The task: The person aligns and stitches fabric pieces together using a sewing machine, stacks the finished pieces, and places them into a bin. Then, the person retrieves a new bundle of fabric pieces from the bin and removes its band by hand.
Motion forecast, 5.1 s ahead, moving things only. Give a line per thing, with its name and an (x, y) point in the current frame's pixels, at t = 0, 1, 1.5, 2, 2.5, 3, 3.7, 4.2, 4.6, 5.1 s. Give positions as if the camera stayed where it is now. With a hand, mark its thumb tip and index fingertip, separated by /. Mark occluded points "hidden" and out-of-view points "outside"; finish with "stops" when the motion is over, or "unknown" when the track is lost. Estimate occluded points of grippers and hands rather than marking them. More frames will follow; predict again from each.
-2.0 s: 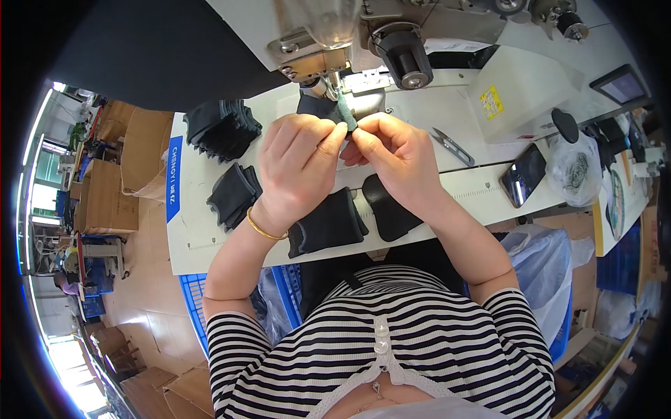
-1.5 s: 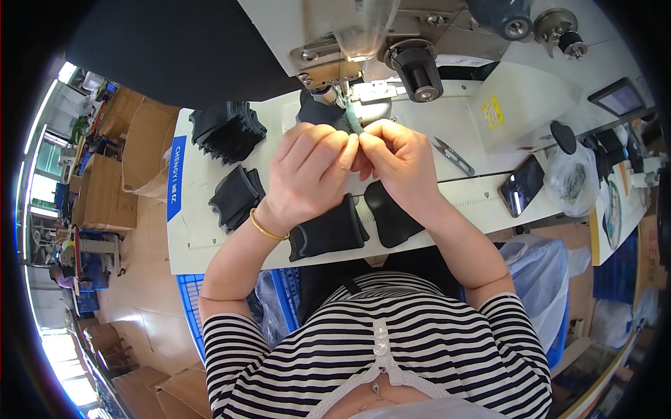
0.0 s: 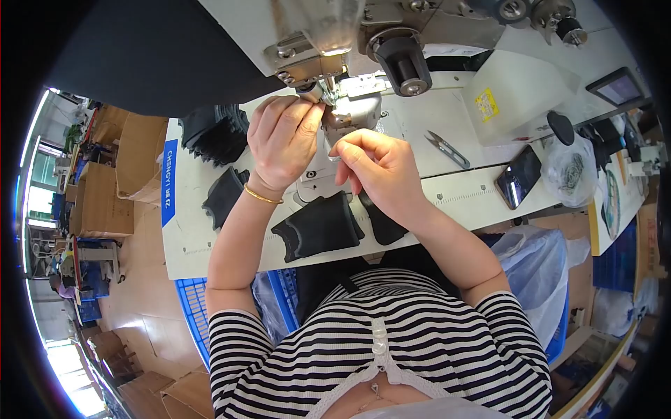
black stitched fabric pair: (312, 101) (263, 122) (226, 197) stops
black padded fabric piece: (323, 224) (323, 224) (322, 225) (327, 229) (353, 224) (361, 219) (323, 172) (322, 150) stops
black leather piece: (384, 222) (384, 222) (368, 211) (383, 193) (374, 225) hidden hidden hidden hidden hidden
left hand: (314, 114)/(319, 103) (248, 144)/(254, 110) (330, 213)/(323, 195) (323, 214)/(322, 208) (350, 201)/(343, 196) (354, 194)/(347, 185) (315, 136)/(316, 127) (318, 109)/(319, 102) stops
right hand: (342, 148)/(335, 160) (396, 193)/(410, 173) (395, 191)/(409, 175) (419, 171)/(424, 170) (376, 203)/(372, 189) (373, 197)/(373, 187) (363, 178)/(357, 169) (363, 147)/(353, 152) (361, 151)/(351, 155) (360, 161)/(348, 161)

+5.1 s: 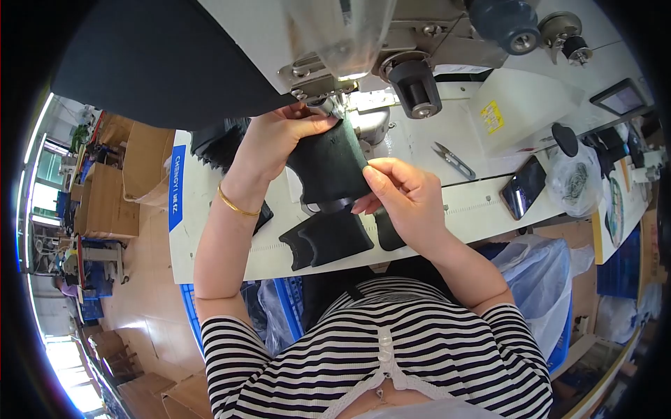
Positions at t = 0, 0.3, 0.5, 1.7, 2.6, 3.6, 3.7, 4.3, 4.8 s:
black padded fabric piece: (329, 163) (326, 162) (325, 161) (329, 140) (333, 129) (334, 123) (334, 122) (325, 116) (326, 116)
left hand: (328, 120)/(327, 112) (329, 126)/(328, 115) (329, 125)/(327, 113) (340, 159)/(326, 127) (337, 164)/(350, 152) (323, 165)/(338, 135) (323, 161)/(337, 131) (321, 130)/(328, 119) (327, 127)/(328, 119)
right hand: (369, 174)/(357, 174) (370, 180)/(359, 181) (370, 179)/(359, 183) (357, 151)/(349, 149) (363, 149)/(356, 160) (355, 143)/(347, 154) (357, 144)/(347, 154) (367, 159)/(357, 167) (367, 163)/(359, 172)

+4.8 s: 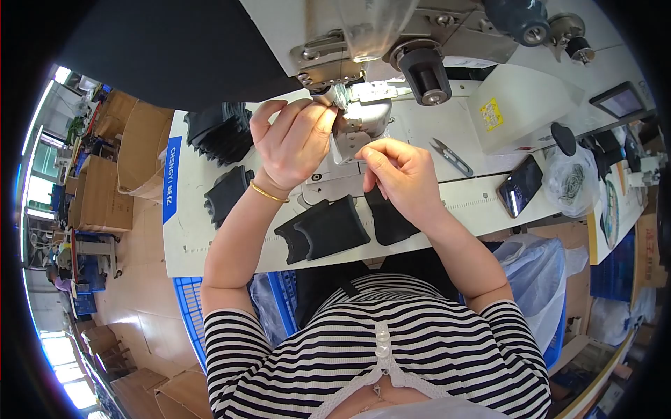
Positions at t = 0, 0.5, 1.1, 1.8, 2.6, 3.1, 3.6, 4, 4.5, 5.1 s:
black padded fabric piece: (327, 107) (323, 118) (245, 159) (224, 198) stops
black padded fabric piece: (332, 226) (332, 226) (332, 226) (337, 224) (288, 234) (295, 255) (359, 226) (363, 224) (364, 225) (344, 204)
black leather piece: (391, 220) (391, 220) (391, 220) (391, 220) (398, 203) (397, 204) (388, 229) hidden hidden hidden
left hand: (328, 118)/(330, 109) (322, 117)/(319, 104) (228, 167)/(234, 159) (340, 218)/(328, 200) (270, 212)/(271, 206) (280, 227)/(275, 220) (352, 211)/(342, 207) (360, 204)/(353, 195) (360, 206)/(358, 198) (324, 178)/(320, 169)
right hand: (368, 154)/(359, 164) (374, 168)/(375, 167) (393, 196)/(411, 179) (405, 193)/(415, 180) (414, 186)/(420, 167) (413, 183)/(422, 181) (375, 216)/(377, 204) (376, 207)/(376, 201) stops

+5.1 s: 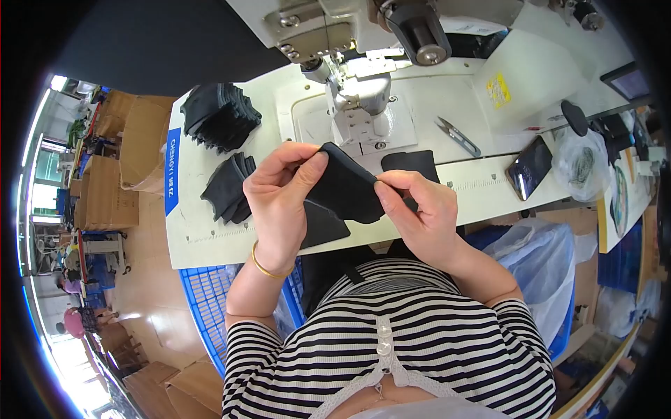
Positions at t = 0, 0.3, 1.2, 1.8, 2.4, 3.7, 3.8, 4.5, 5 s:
black padded fabric piece: (344, 186) (332, 158) (329, 138) (327, 133) (323, 129) (338, 107) (340, 98) (331, 94) (333, 93)
left hand: (320, 159)/(316, 149) (328, 115)/(327, 109) (326, 90)/(324, 85) (325, 89)/(320, 79) (323, 90)/(321, 77) (337, 129)/(333, 102) (338, 125)/(342, 106) (337, 138)/(353, 122) (325, 129)/(339, 112)
right hand: (380, 189)/(378, 180) (374, 163)/(370, 161) (373, 136)/(365, 139) (372, 144)/(361, 147) (369, 144)/(360, 153) (363, 124)/(355, 119) (363, 123)/(358, 126) (363, 120)/(359, 137) (358, 120)/(354, 135)

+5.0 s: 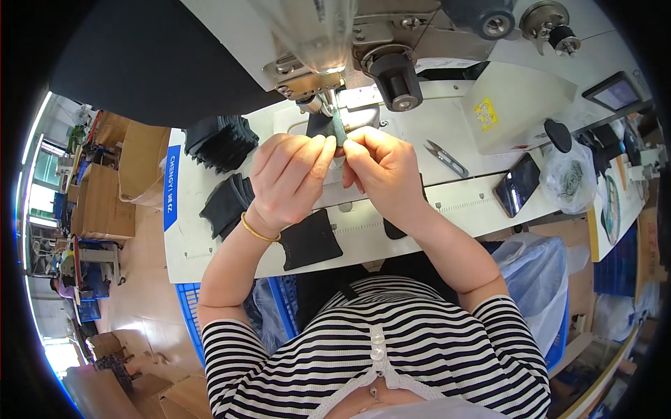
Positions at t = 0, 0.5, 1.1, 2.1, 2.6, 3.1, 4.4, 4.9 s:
black padded fabric piece: (325, 126) (324, 116) (318, 112) (310, 129) (220, 203) stops
black padded fabric piece: (310, 240) (310, 240) (310, 240) (310, 240) (310, 240) (315, 239) (328, 181) (323, 208)
black leather piece: (395, 226) (395, 226) (395, 226) (395, 226) (362, 216) (334, 220) (365, 209) (369, 208)
left hand: (317, 157)/(330, 142) (314, 147)/(321, 126) (316, 125)/(319, 115) (307, 128)/(302, 112) (254, 229)/(240, 204) (312, 221)/(308, 216) (320, 185)/(320, 181) (315, 194)/(301, 183)
right hand: (348, 149)/(344, 163) (346, 151)/(337, 159) (342, 158)/(332, 166) (412, 188)/(429, 174) (408, 184)/(411, 178) (405, 188)/(408, 179) (389, 176)/(387, 175) (399, 176)/(399, 171)

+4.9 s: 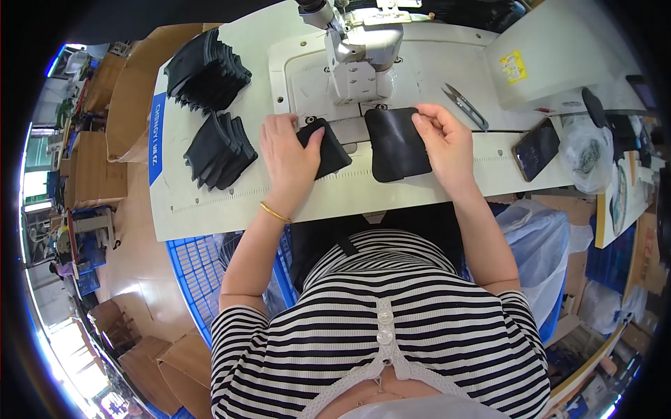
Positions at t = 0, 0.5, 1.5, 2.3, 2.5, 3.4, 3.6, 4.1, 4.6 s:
black padded fabric piece: (323, 149) (339, 155) (377, 162) (348, 130) (345, 128) (332, 88) (329, 89) (325, 87) (332, 81)
black leather piece: (398, 142) (409, 138) (434, 159) hidden hidden hidden hidden hidden hidden
left hand: (315, 132)/(298, 120) (333, 156)/(329, 148) (373, 134)/(370, 123) (329, 92)/(327, 79) (329, 82)/(329, 73) (330, 35)/(326, 29) (328, 38)/(323, 31) (324, 39)/(324, 27) (319, 42)/(308, 33)
right hand: (416, 117)/(415, 111) (408, 120)/(409, 111) (392, 140)/(392, 130) (387, 142)/(386, 131) (384, 133)/(379, 126) (380, 82)/(367, 86) (377, 86)/(362, 87) (373, 92)/(359, 96) (372, 104)/(360, 110)

